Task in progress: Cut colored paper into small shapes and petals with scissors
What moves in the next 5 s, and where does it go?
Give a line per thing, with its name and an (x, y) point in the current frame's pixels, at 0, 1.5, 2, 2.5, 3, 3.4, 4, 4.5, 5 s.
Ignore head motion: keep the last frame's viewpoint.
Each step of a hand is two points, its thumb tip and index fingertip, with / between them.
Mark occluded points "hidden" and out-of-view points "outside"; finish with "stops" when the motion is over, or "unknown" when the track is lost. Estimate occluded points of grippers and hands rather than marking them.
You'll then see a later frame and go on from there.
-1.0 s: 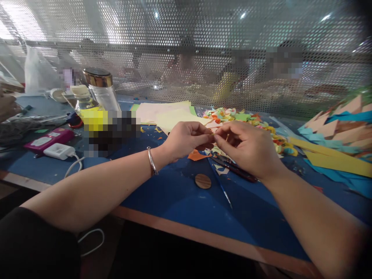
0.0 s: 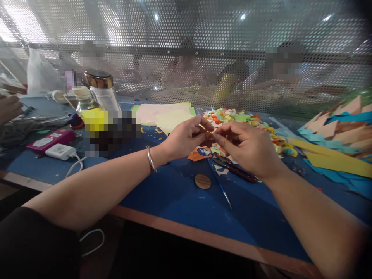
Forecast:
left hand: (213, 135)/(210, 131) (216, 149)/(214, 136) (186, 154)/(190, 147) (199, 143)/(202, 141) (213, 133)/(205, 126) (208, 133)/(200, 127) (207, 131)/(199, 127) (210, 128)/(201, 122) (214, 134)/(203, 122)
right hand: (214, 137)/(215, 139) (210, 141)/(216, 148) (216, 136)/(221, 142) (215, 138)/(218, 143) (216, 137)/(217, 141) (214, 140)/(215, 142) (212, 139)/(212, 140) (213, 135)/(213, 136) (213, 135)/(214, 139)

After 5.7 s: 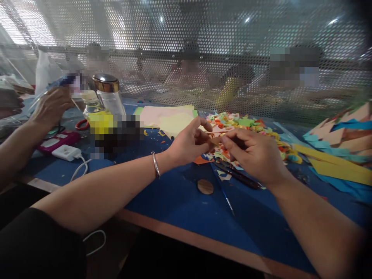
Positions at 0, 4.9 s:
small pale yellow paper petal piece: (216, 140) (225, 150)
left hand: (216, 146)/(210, 133) (224, 155)/(219, 144)
right hand: (222, 139)/(219, 144) (296, 240)/(276, 221)

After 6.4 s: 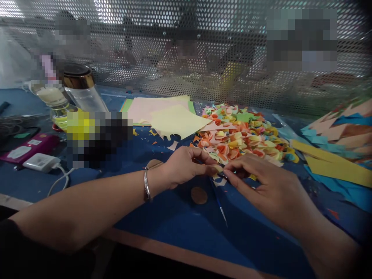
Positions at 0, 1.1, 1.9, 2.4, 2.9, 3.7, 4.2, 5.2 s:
small pale yellow paper petal piece: (220, 169) (220, 172) (220, 177) (222, 163) stops
left hand: (228, 176)/(214, 168) (221, 180)/(215, 175) (225, 180)/(212, 183) (217, 155)/(215, 156) (223, 157)/(219, 164) (220, 158)/(217, 158) (226, 165)/(219, 162) (222, 172)/(221, 165)
right hand: (228, 171)/(228, 176) (230, 174)/(229, 179) (224, 175)/(228, 183) (234, 167)/(236, 173) (229, 168)/(232, 173) (241, 159)/(242, 153) (227, 166)/(227, 163) (227, 167)/(226, 166)

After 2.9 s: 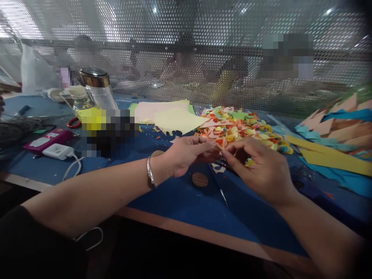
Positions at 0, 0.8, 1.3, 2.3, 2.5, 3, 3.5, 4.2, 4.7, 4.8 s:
left hand: (219, 143)/(216, 148) (216, 144)/(214, 144) (222, 147)/(216, 147) (218, 154)/(218, 149) (219, 156)/(219, 150) (218, 155)/(221, 150) (221, 154)/(221, 150) (217, 153)/(222, 149) stops
right hand: (225, 152)/(228, 156) (235, 143)/(236, 139) (223, 151)/(223, 150) (223, 151)/(223, 151) (223, 152)/(224, 152) (224, 152)/(226, 154) (226, 152)/(226, 153) (227, 151)/(227, 152) (225, 152)/(225, 154) (224, 153)/(224, 154)

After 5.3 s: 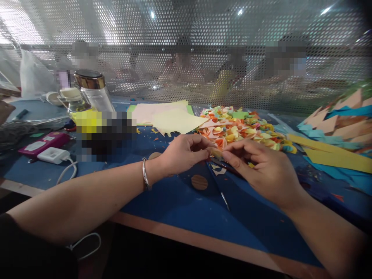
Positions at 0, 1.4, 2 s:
small pale yellow paper petal piece: (217, 153) (214, 146) (214, 150)
left hand: (214, 154)/(214, 154) (208, 144)/(206, 143) (212, 148)/(211, 145)

